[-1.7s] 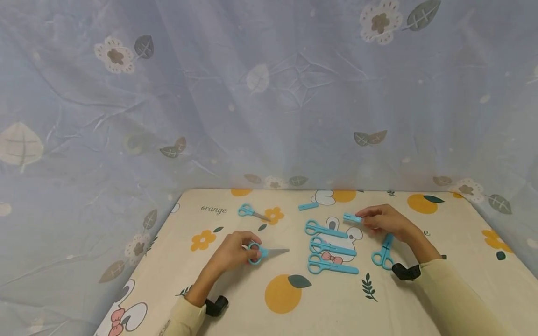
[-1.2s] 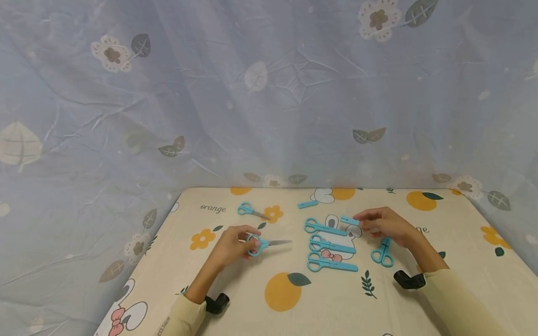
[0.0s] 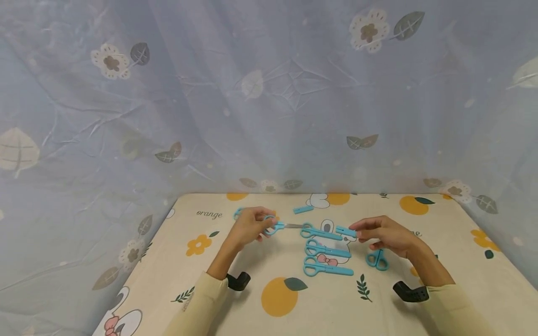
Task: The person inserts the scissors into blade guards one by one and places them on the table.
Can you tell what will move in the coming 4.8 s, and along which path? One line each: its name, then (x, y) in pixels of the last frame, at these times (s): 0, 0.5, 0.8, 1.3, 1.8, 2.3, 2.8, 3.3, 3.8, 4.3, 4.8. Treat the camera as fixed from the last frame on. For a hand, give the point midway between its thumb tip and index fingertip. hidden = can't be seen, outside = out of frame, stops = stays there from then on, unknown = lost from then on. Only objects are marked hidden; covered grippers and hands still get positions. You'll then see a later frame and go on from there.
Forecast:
blue-handled scissors: (284, 226) (299, 223) (303, 220) (307, 219) (309, 219) (309, 221) (310, 222) (311, 223) stops
blue plastic blade guard: (346, 231) (345, 227) (343, 224) (341, 224) (339, 223) (335, 223) (333, 224) (330, 226) stops
left hand: (276, 217) (291, 213) (295, 212) (299, 210) (300, 211) (299, 214) (299, 214) (301, 216) stops
right hand: (351, 230) (350, 226) (348, 224) (347, 223) (343, 222) (340, 223) (338, 223) (335, 225) stops

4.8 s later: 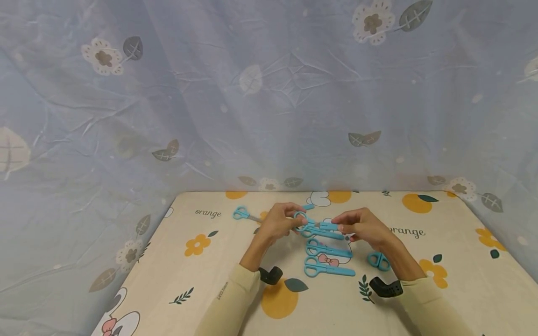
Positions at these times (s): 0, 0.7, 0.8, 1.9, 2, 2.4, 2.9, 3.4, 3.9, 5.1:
blue-handled scissors: (314, 225) (317, 226) (317, 226) (316, 228) (317, 227) (316, 228) (313, 231) (309, 233) (302, 236) (275, 245)
blue plastic blade guard: (330, 227) (330, 228) (330, 228) (327, 231) (328, 230) (328, 230) (325, 234) (322, 235) (316, 240) (289, 248)
left hand: (306, 216) (310, 218) (310, 219) (311, 222) (311, 223) (308, 222) (300, 225) (297, 226) (291, 231) (263, 239)
right hand: (333, 225) (333, 226) (333, 226) (330, 229) (330, 229) (330, 228) (328, 231) (326, 234) (321, 239) (295, 246)

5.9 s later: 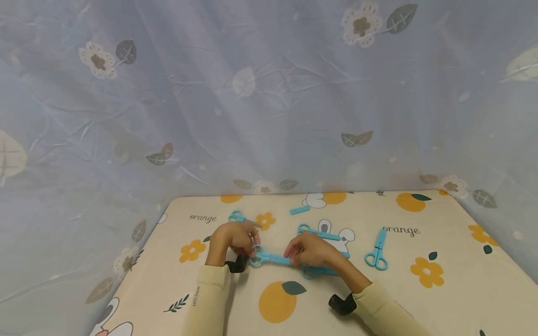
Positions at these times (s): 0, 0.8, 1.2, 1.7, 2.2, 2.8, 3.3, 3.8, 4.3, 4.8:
left hand: (255, 252) (254, 250) (257, 248) (258, 246) (262, 246) (266, 244) (268, 243) (269, 240) (269, 234) (268, 230)
right hand: (288, 259) (289, 259) (289, 259) (288, 260) (288, 261) (287, 260) (287, 260) (286, 257) (287, 254) (289, 248)

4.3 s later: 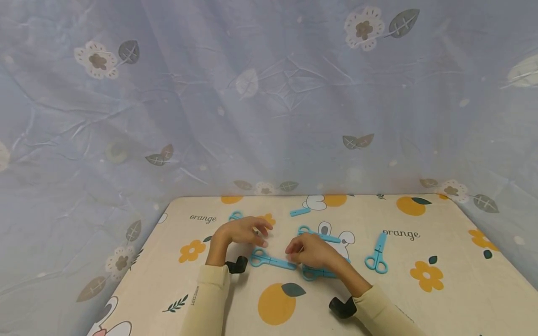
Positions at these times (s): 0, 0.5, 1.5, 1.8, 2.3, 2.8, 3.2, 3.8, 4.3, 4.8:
left hand: (269, 236) (268, 232) (260, 225) (258, 224) (257, 222) (252, 220) (248, 217) (245, 209) (241, 201) (241, 201)
right hand: (287, 256) (289, 250) (294, 241) (296, 238) (301, 232) (304, 230) (306, 224) (312, 215) (320, 203) (315, 199)

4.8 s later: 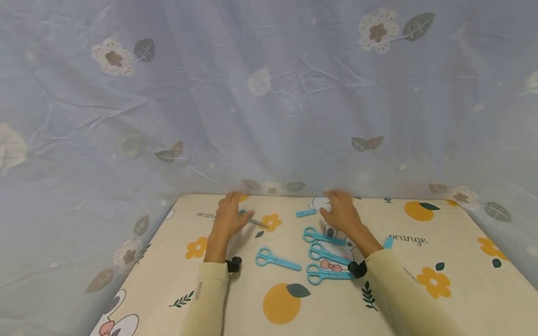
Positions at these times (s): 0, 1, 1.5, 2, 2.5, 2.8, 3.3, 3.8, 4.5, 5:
blue-handled scissors: (251, 220) (250, 220) (250, 220) (250, 220) (251, 221) (250, 220) (252, 222) (252, 223) (262, 222) (279, 220)
blue plastic blade guard: (306, 213) (305, 213) (305, 213) (305, 214) (307, 214) (308, 215) (311, 217) (318, 217) (333, 224) (341, 231)
left hand: (247, 200) (245, 210) (247, 214) (246, 218) (245, 217) (244, 215) (246, 220) (246, 222) (256, 220) (272, 217)
right hand: (322, 200) (307, 208) (305, 211) (304, 213) (308, 214) (310, 213) (312, 216) (318, 216) (335, 224) (345, 232)

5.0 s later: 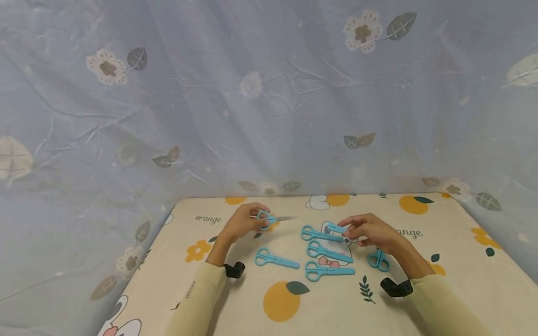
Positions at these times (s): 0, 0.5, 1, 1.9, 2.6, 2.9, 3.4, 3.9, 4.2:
blue-handled scissors: (276, 219) (291, 223) (303, 224) (309, 226) (315, 228) stops
left hand: (269, 217) (283, 219) (294, 221) (301, 223) (306, 224) (308, 226) stops

